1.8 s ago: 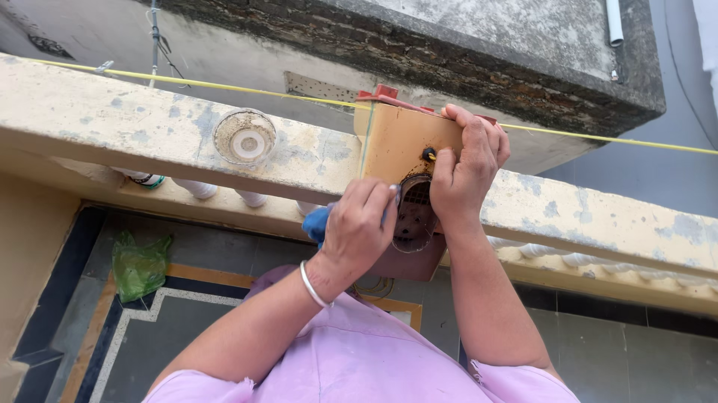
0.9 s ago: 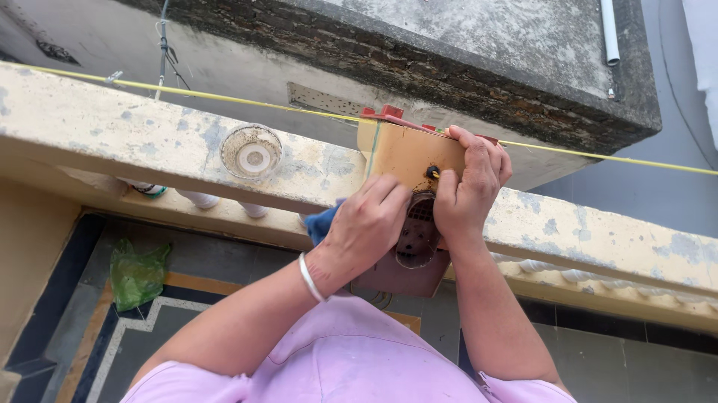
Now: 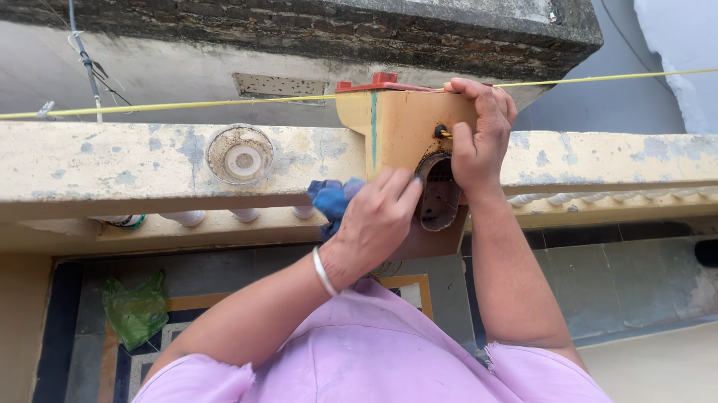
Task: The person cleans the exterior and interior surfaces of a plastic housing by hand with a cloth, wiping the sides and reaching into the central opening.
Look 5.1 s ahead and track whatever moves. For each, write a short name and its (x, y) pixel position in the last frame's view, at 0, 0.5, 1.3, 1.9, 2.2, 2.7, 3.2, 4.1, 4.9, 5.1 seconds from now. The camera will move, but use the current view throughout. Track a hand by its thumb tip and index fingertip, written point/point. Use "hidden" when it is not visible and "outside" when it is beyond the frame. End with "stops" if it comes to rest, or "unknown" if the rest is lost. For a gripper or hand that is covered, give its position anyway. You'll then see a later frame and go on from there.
orange and brown plastic housing: (417, 162) (428, 158) (418, 154) (413, 155) (413, 152) (414, 149) (413, 148) (417, 154) (427, 158) (449, 193)
blue cloth: (332, 201) (394, 233) (324, 266) (324, 241) (320, 239) (324, 219) (317, 211) (370, 244) (382, 227) (415, 180)
left hand: (405, 203)/(415, 188) (417, 173)/(424, 168) (406, 222)/(403, 220) (401, 215)/(400, 213) (404, 216)/(402, 213) (408, 195)/(404, 191) (404, 192)/(403, 190) (388, 213)/(385, 198) (369, 157)/(375, 137) (416, 107)/(415, 80)
right hand: (462, 124)/(455, 86) (452, 132)/(445, 127) (435, 140)/(443, 127) (437, 141)/(443, 126) (438, 140)/(444, 125) (440, 141)/(446, 124) (442, 141)/(445, 123) (444, 141)/(445, 126) (453, 136)/(447, 117) (437, 173)/(426, 123)

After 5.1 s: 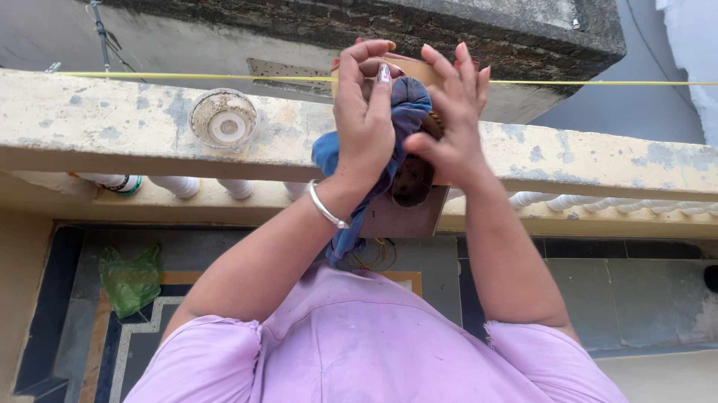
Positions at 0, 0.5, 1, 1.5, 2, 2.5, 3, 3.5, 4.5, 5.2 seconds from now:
orange and brown plastic housing: (417, 168) (424, 129) (422, 143) (434, 154) (435, 153) (432, 156) (429, 163) (428, 160) (422, 160) (419, 159)
blue cloth: (384, 151) (396, 194) (447, 237) (456, 202) (447, 215) (428, 237) (453, 238) (461, 208) (456, 205) (454, 206)
left hand: (388, 75)/(387, 45) (423, 84)/(421, 49) (418, 107)/(412, 59) (416, 119)/(416, 69) (423, 118)/(422, 72) (423, 116)/(424, 71) (426, 117)/(415, 66) (405, 231)/(350, 186) (398, 225)/(344, 182) (376, 222)/(349, 193)
right hand: (403, 142)/(402, 96) (441, 198)/(438, 172) (473, 215)/(484, 191) (406, 214)/(460, 176) (409, 209)/(459, 183) (414, 207)/(456, 180) (479, 209)/(477, 203) (434, 196)/(460, 180) stops

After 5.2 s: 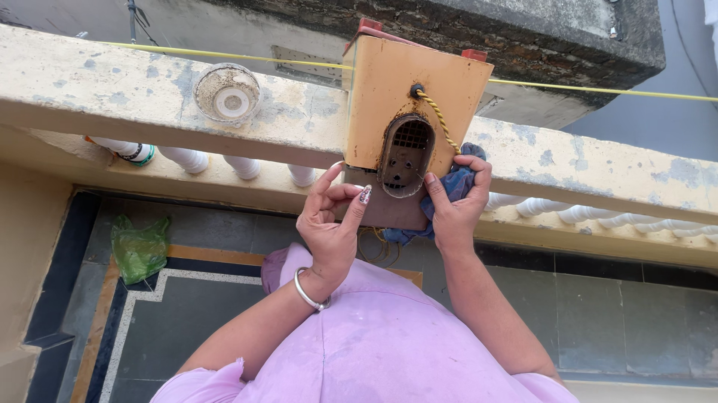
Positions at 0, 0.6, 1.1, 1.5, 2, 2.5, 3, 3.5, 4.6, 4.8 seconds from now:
orange and brown plastic housing: (409, 132) (418, 132) (418, 133) (418, 130) (426, 131) (417, 132) (409, 133) (408, 130) (397, 130) (392, 131)
blue cloth: (449, 188) (459, 190) (472, 206) (452, 197) (451, 212) (482, 216) (428, 206) (448, 128) (394, 144) (402, 152)
left hand: (364, 195)/(340, 165) (352, 158)/(332, 128) (394, 125)/(357, 75) (393, 123)/(358, 76) (390, 124)/(358, 76) (392, 90)/(340, 33) (417, 58)/(387, 34) (414, 54)/(384, 25) (373, 32)/(378, 29) (374, 30)/(377, 30)
right hand: (426, 176)/(456, 163) (430, 179)/(461, 167) (451, 195)/(469, 184) (431, 203)/(434, 180) (425, 199)/(458, 181) (503, 212)/(527, 183) (426, 204)/(436, 176) (444, 132)/(446, 99) (385, 131)/(390, 99) (406, 119)/(407, 99)

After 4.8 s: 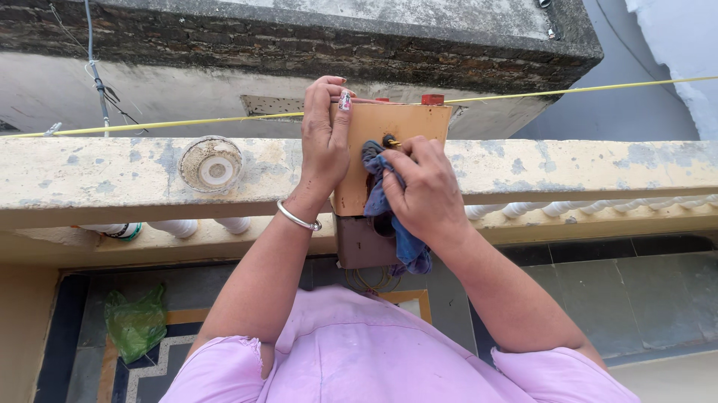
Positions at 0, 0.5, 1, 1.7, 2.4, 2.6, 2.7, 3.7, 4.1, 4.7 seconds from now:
orange and brown plastic housing: (376, 182) (389, 184) (386, 183) (386, 182) (387, 183) (386, 186) (385, 185) (394, 185) (405, 191) (405, 191)
blue cloth: (389, 204) (453, 238) (432, 179) (434, 179) (435, 181) (428, 191) (427, 190) (508, 248) (518, 274) (488, 256)
left hand: (344, 99)/(347, 97) (338, 113)/(330, 91) (362, 106)/(355, 88) (367, 106)/(354, 95) (367, 107)/(354, 97) (368, 107)/(356, 99) (368, 108)/(356, 100) (370, 83)/(372, 93) (420, 124)/(405, 132) (496, 276)/(496, 264)
right hand: (387, 173)/(385, 155) (459, 194)/(458, 199) (422, 137)/(415, 115) (416, 142)/(402, 127) (407, 142)/(400, 125) (383, 145)/(381, 130) (388, 150)/(385, 133) (549, 178)/(529, 174) (578, 222)/(549, 225) (543, 268)/(517, 237)

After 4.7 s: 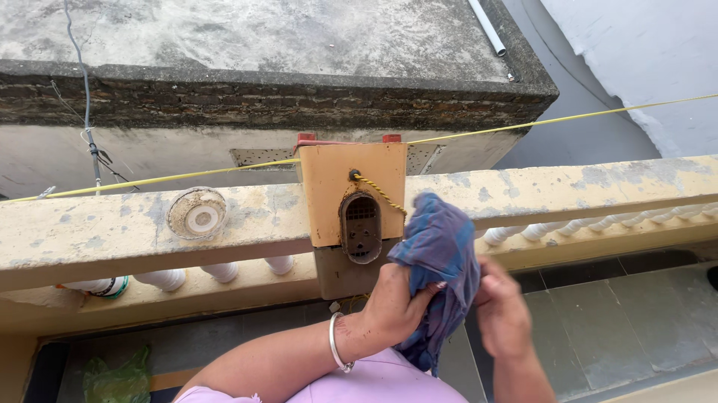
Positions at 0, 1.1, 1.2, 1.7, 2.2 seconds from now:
blue cloth: (438, 269) (485, 269) (486, 265) (520, 260) (458, 179)
left hand: (441, 284)/(441, 274) (460, 279)/(431, 269) (460, 272)/(441, 259) (490, 295)/(477, 279) (348, 141)/(321, 114)
right hand: (490, 277)/(466, 251) (568, 278)/(566, 274) (568, 278)/(570, 270) (515, 234)/(525, 223) (486, 150)/(480, 124)

